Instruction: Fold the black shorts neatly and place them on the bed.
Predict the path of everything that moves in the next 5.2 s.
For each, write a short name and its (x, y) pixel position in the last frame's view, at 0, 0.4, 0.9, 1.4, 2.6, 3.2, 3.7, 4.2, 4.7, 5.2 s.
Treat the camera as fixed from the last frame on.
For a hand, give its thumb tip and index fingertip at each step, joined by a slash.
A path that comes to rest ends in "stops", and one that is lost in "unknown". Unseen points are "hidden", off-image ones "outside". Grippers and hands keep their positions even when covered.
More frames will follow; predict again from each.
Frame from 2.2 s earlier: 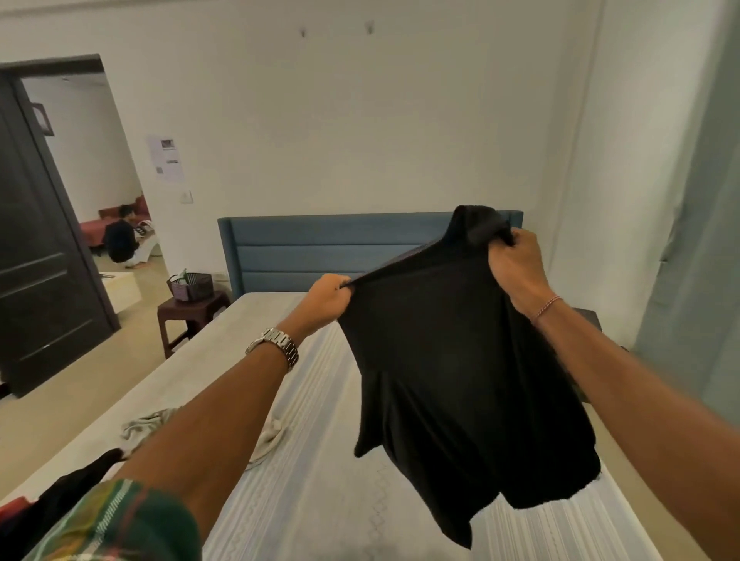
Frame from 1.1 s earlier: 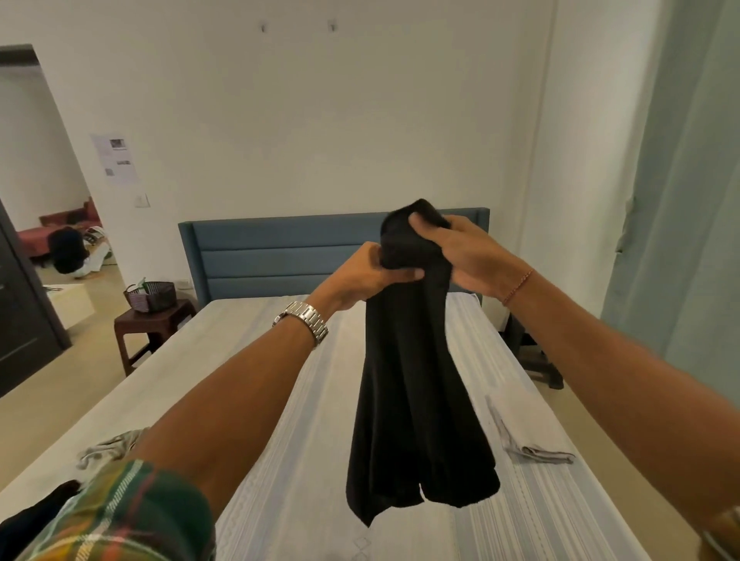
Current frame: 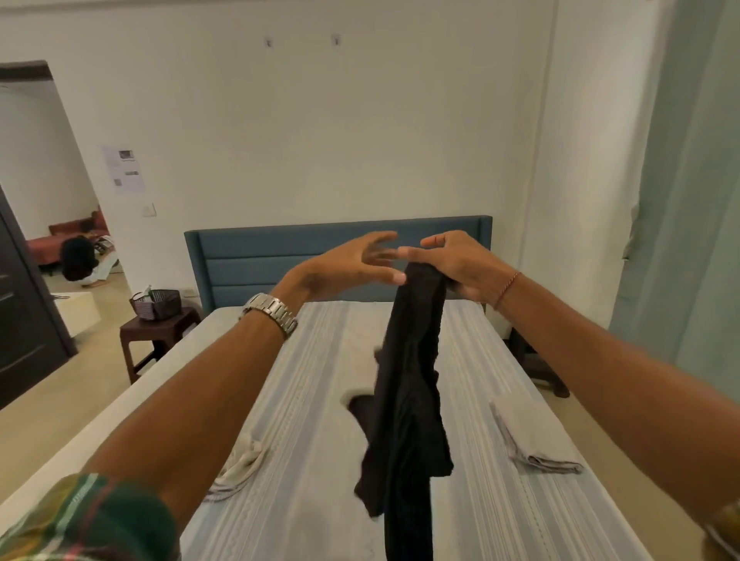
black shorts: (407, 405) (452, 415) (426, 341) (375, 408) (401, 415) (432, 401) (425, 414) (412, 406) (392, 428) (421, 424)
left hand: (402, 285)/(396, 246) (419, 307)/(401, 285) (397, 281)/(394, 282) (399, 278)/(397, 274) (393, 293)/(381, 288) (412, 300)/(408, 281) (427, 306)/(418, 283) (405, 297)/(408, 284) (391, 307)/(394, 298) (371, 320)/(376, 297)
right hand: (397, 252)/(412, 250) (435, 248)/(423, 238) (441, 256)/(457, 242) (414, 302)/(419, 279) (429, 319)/(428, 317) (418, 298)/(423, 299) (435, 284)/(435, 287) (439, 276)/(456, 288) (439, 353)/(432, 324) (425, 321)/(429, 312)

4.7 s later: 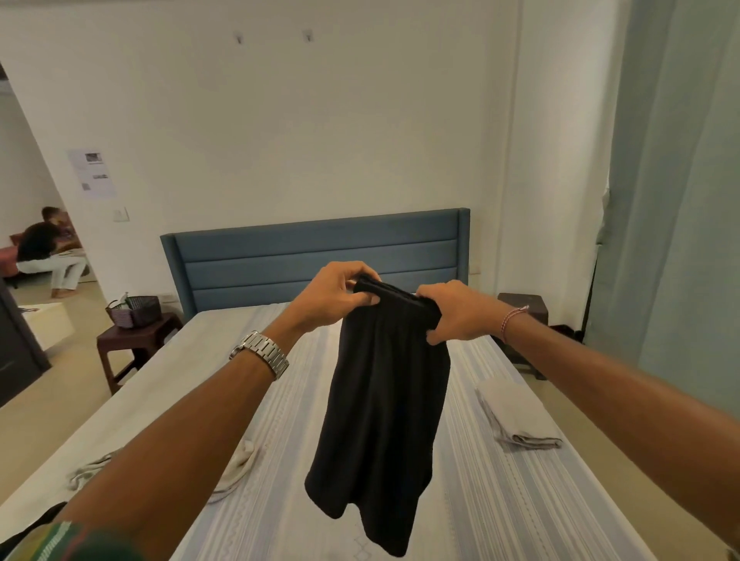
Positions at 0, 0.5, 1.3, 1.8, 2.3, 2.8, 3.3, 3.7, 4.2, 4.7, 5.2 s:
black shorts: (382, 411) (409, 405) (421, 396) (412, 401) (379, 409) (339, 386) (312, 385) (313, 376) (312, 372) (347, 398) (410, 502)
left hand: (375, 297)/(378, 287) (357, 309)/(361, 288) (417, 323)/(401, 303) (398, 307)/(405, 292) (416, 285)/(393, 296) (371, 262)/(352, 272) (346, 255)/(326, 264) (343, 243)/(319, 256) (292, 243)/(281, 256) (273, 298)/(268, 308) (295, 411)/(296, 433)
right hand: (423, 338)/(415, 311) (408, 308)/(412, 299) (414, 298)/(419, 265) (411, 295)/(412, 276) (414, 337)/(407, 324) (394, 425)/(416, 428) (366, 398)/(359, 417) (391, 379)/(346, 402) (415, 360)/(396, 364) (441, 363)/(445, 357) (474, 408)/(497, 411)

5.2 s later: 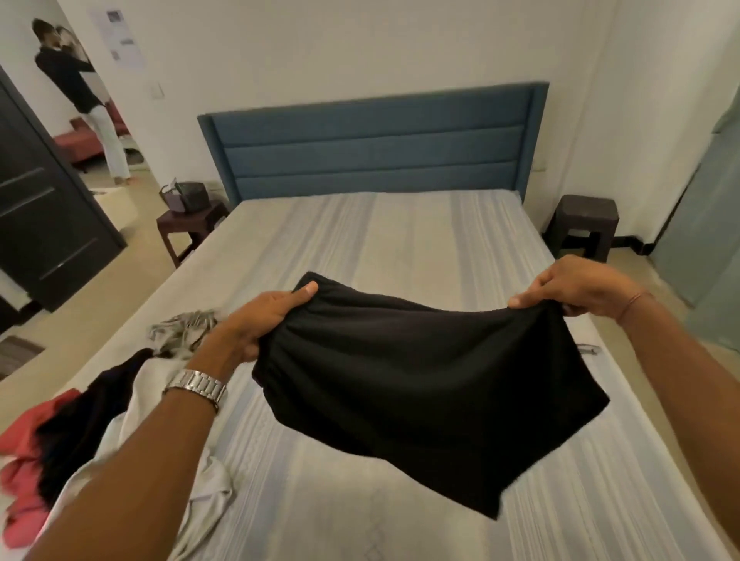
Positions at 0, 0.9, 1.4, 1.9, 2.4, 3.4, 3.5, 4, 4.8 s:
black shorts: (428, 382) (374, 505) (371, 494) (370, 496) (370, 503) (365, 503) (366, 502) (369, 505) (390, 486)
left hand: (317, 288)/(320, 311) (288, 450)/(276, 477) (286, 463)/(269, 483) (279, 483)/(263, 505) (279, 486)/(257, 508) (279, 450)/(266, 473) (285, 447)/(269, 468) (290, 445)/(271, 464) (306, 434)/(303, 448)
right hand: (510, 304)/(536, 309) (390, 406)/(396, 408) (443, 450)/(459, 462) outside outside (445, 455)/(463, 462) (444, 442)/(454, 456) (435, 432)/(442, 451) (455, 425)/(470, 431)

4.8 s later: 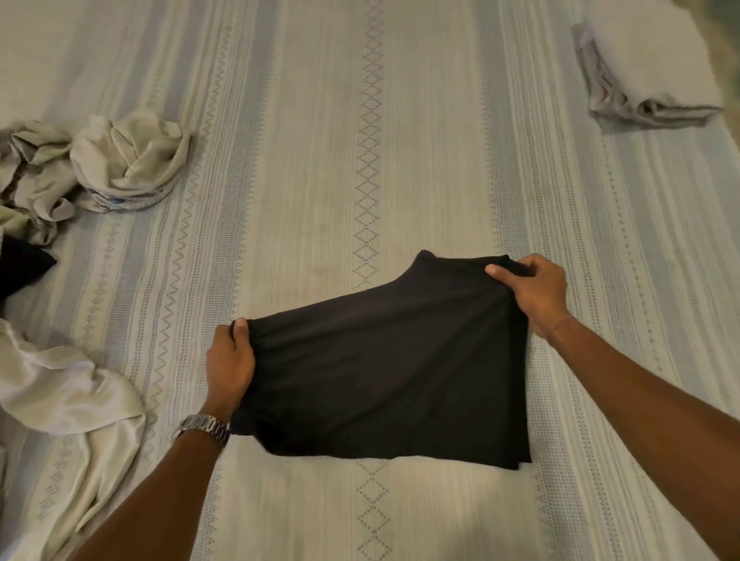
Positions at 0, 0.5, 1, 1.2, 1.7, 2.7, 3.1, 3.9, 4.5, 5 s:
black shorts: (387, 370) (426, 312) (429, 315) (433, 314) (433, 321) (430, 325) (426, 340) (427, 338) (426, 338) (433, 340)
left hand: (239, 317)/(242, 332) (285, 267)/(279, 283) (291, 313)/(283, 340) (285, 317)/(276, 344) (295, 323)/(270, 326) (375, 289)/(373, 250) (346, 308)/(345, 288) (393, 295)/(379, 275) (412, 313)/(392, 273) (456, 332)/(434, 290)
right hand: (486, 268)/(508, 274) (525, 219)/(544, 234) (538, 375)/(536, 368) (559, 393)/(560, 391) (553, 387)/(599, 371) (493, 253)/(488, 245) (489, 334)/(490, 311) (485, 298)/(487, 269) (530, 297)/(570, 309) (542, 292)/(544, 289)

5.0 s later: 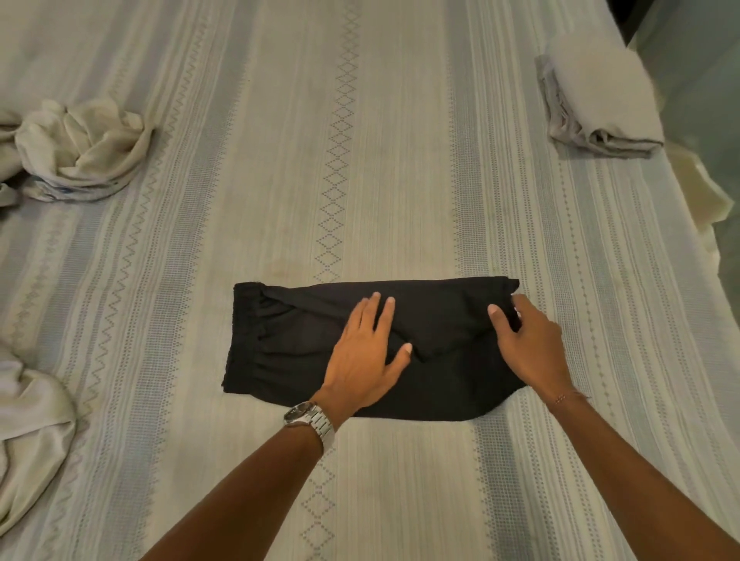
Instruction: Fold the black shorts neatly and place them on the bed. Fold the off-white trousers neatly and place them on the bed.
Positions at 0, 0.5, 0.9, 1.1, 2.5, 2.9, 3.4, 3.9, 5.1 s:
black shorts: (387, 349) (340, 334) (319, 344) (313, 343) (356, 314) (497, 230) (642, 97) (599, 99) (604, 91)
left hand: (410, 342)/(390, 299) (336, 294)/(349, 290) (272, 297)/(286, 294) (262, 294)/(276, 291) (297, 263)/(293, 269) (440, 178)/(432, 189) (605, 35)/(586, 54) (584, 84)/(545, 105) (368, 176)/(343, 115)
right hand: (494, 305)/(497, 302) (321, 353)/(338, 300) (266, 396)/(294, 336) (248, 378)/(266, 340) (410, 280)/(413, 275) (561, 210)/(547, 200) (713, 69)/(702, 58) (639, 107)/(647, 92) (442, 159)/(460, 123)

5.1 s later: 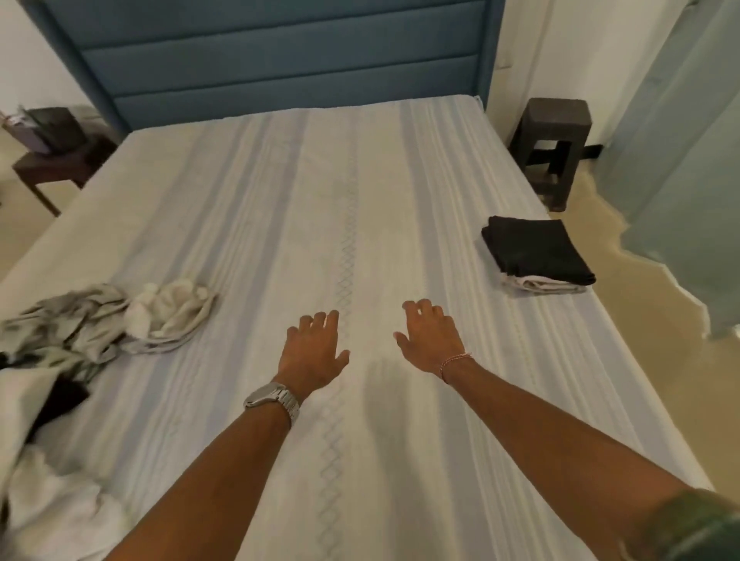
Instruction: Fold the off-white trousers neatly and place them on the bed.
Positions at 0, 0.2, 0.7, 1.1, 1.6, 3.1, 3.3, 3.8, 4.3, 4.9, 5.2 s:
off-white trousers: (40, 486) (40, 486) (40, 486) (40, 486) (25, 540) (136, 393) (248, 255) (309, 177) (303, 208) (319, 199) (302, 160)
left hand: (349, 346)/(333, 308) (265, 390)/(250, 347) (51, 540)/(37, 497) outside outside outside unknown
right hand: (396, 330)/(408, 305) (333, 361)/(351, 330) (150, 450)/(179, 409) (85, 551)/(114, 508) outside outside (24, 389)/(195, 264) (448, 7)/outside outside outside unknown

